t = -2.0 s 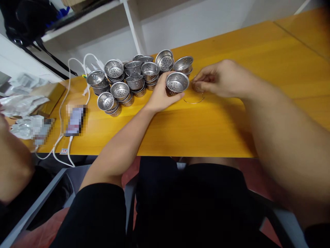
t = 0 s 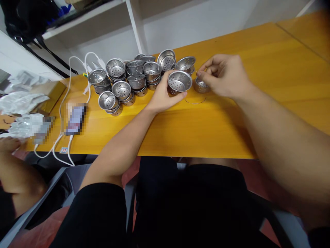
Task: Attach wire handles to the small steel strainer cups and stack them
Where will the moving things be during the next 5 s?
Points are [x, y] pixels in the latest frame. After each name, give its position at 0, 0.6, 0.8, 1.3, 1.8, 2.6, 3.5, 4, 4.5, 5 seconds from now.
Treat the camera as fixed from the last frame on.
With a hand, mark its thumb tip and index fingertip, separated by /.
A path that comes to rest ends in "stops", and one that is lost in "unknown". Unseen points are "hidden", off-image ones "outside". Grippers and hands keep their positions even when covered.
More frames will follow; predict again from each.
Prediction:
small steel strainer cup: [179, 82] [179, 86] [182, 88] [183, 88] [183, 88] [180, 87] [177, 84] [178, 84] [195, 57] [223, 53]
thin wire handle: [196, 75] [191, 75] [188, 80] [186, 81] [185, 81] [184, 86] [181, 83] [178, 85] [196, 55] [224, 51]
left hand: [187, 91]/[182, 69] [189, 97]/[183, 75] [191, 100]/[184, 77] [191, 104]/[184, 77] [193, 100]/[185, 79] [189, 100]/[184, 79] [187, 90]/[179, 74] [188, 93]/[182, 74] [190, 92]/[182, 73] [191, 108]/[196, 93]
right hand: [189, 74]/[198, 76] [186, 76]/[195, 77] [180, 79]/[188, 81] [180, 82]/[185, 83] [180, 81]/[189, 82] [185, 93]/[191, 87] [182, 86]/[184, 85] [179, 100]/[181, 92] [186, 75]/[196, 70] [214, 61]/[217, 58]

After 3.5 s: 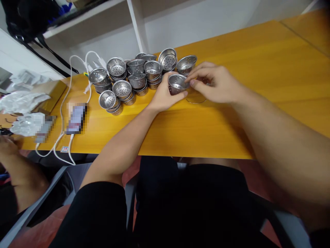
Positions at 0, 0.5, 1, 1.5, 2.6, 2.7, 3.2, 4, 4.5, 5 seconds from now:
small steel strainer cup: [178, 83] [179, 83] [196, 56] [225, 52] [211, 68] [213, 63] stops
small steel strainer cup: [202, 84] [202, 84] [202, 84] [202, 84] [183, 90] [182, 85] stops
thin wire handle: [182, 83] [179, 84] [197, 54] [226, 50] hidden hidden [214, 65] hidden hidden hidden
thin wire handle: [196, 103] [196, 103] [196, 103] [196, 103] [196, 103] [196, 103] [194, 106] [191, 102] [193, 94] [198, 82]
left hand: [188, 90]/[180, 73] [189, 92]/[183, 73] [191, 91]/[183, 72] [192, 107]/[197, 92] [188, 96]/[183, 72] [188, 91]/[179, 67] [189, 90]/[178, 67] [189, 90]/[178, 68] [191, 89]/[179, 65] [190, 91]/[179, 64]
right hand: [183, 86]/[185, 85] [180, 99]/[181, 91] [187, 74]/[198, 69] [215, 60]/[219, 57] [200, 76]/[200, 67] [202, 78]/[199, 77] [200, 107]/[199, 106] [194, 112]/[198, 110] [198, 101]/[200, 98] [199, 84]/[196, 84]

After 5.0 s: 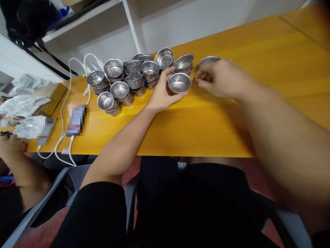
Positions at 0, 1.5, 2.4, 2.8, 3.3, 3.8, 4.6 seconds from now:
thin wire handle: [195, 81] [194, 75] [191, 78] [192, 82] [193, 77] [193, 75] [186, 77]
left hand: [189, 90]/[177, 64] [186, 100]/[180, 76] [187, 99]/[179, 76] [189, 100]/[182, 79] [185, 90]/[179, 66] [185, 93]/[176, 68] [191, 97]/[184, 71]
right hand: [197, 83]/[194, 83] [194, 79]/[193, 78] [190, 83]/[191, 82] [187, 85]/[191, 83] [191, 83]/[193, 81] [192, 80]/[192, 79] [183, 81]/[187, 80]

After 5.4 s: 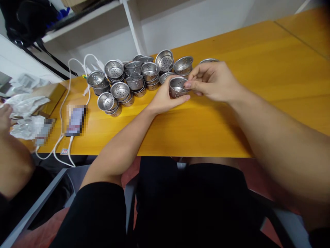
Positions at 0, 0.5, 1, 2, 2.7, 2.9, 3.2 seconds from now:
small steel strainer cup: [178, 87] [177, 86] [176, 85] [181, 82] [182, 78] [184, 75] [189, 74]
left hand: [189, 98]/[183, 79] [189, 96]/[182, 79] [185, 93]/[178, 74] [183, 93]/[177, 78] [177, 93]/[175, 88] [178, 93]/[176, 88] [180, 95]/[179, 90]
right hand: [185, 88]/[190, 85] [178, 89]/[187, 86] [180, 85]/[184, 81] [185, 93]/[186, 88] [177, 98]/[176, 92] [178, 97]/[178, 89] [180, 96]/[179, 92]

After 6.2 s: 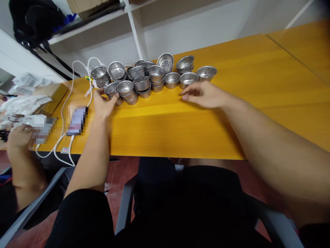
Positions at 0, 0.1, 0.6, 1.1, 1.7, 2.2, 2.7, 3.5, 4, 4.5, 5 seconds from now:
small steel strainer cup: [189, 79] [189, 79] [189, 79] [189, 79] [189, 79] [189, 79] [189, 79] [189, 80] [179, 84] [172, 88] [170, 91]
small steel strainer cup: [112, 90] [111, 90] [109, 90] [145, 84] [170, 96] [169, 96] [171, 97] [165, 97] [165, 97] [166, 103] [166, 103]
thin wire handle: hidden hidden hidden hidden [168, 96] [171, 96] [174, 98] [211, 101] stops
left hand: [117, 96]/[106, 90] [116, 94]/[106, 90] [115, 92]/[105, 88] [151, 95]/[137, 75] [175, 111]/[174, 87] [176, 109]/[172, 87] [178, 111]/[174, 91] [171, 106]/[165, 84] [174, 106]/[169, 79] [174, 103]/[172, 76] [176, 105]/[173, 79]
right hand: [179, 101]/[179, 97] [179, 101]/[179, 97] [179, 101]/[179, 98] [179, 94]/[179, 93] [174, 104]/[171, 104] [172, 105]/[177, 102] [170, 106]/[177, 102] [197, 87]/[195, 81] [179, 92]/[184, 93] [171, 107]/[166, 103] [170, 98]/[166, 91]

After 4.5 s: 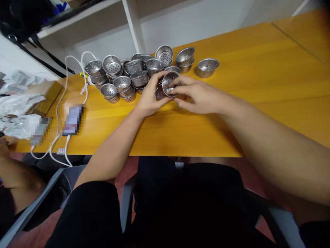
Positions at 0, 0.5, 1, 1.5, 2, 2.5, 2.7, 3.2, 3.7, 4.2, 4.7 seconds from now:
small steel strainer cup: [207, 68] [207, 68] [207, 68] [207, 68] [207, 68] [207, 68] [207, 68] [207, 68] [206, 68] [182, 67] [169, 81]
small steel strainer cup: [172, 83] [170, 87] [167, 80] [168, 85] [165, 85] [165, 86] [164, 87] [164, 88] [166, 87] [161, 90] [161, 90]
small steel strainer cup: [160, 94] [160, 94] [160, 94] [160, 94] [160, 94] [160, 94] [160, 94] [160, 94] [166, 96] [167, 96] hidden
thin wire handle: [171, 84] [173, 86] [175, 87] [175, 92] [176, 100] [190, 101] [195, 99] [195, 99] [195, 99] [195, 99] hidden
left hand: [174, 99]/[171, 70] [176, 101]/[172, 74] [165, 91]/[167, 70] [167, 90]/[171, 76] [162, 87]/[165, 78] [170, 97]/[163, 76] [170, 98]/[163, 79] [170, 97]/[164, 80] [173, 101]/[164, 71] [178, 101]/[169, 64] [176, 98]/[174, 66]
right hand: [170, 104]/[165, 99] [170, 93]/[165, 87] [173, 95]/[171, 83] [175, 98]/[165, 89] [177, 102]/[179, 99] [188, 104]/[194, 99] [181, 97]/[184, 90] [175, 101]/[167, 93] [202, 79]/[201, 74] [179, 78]/[180, 77] [176, 91]/[179, 91]

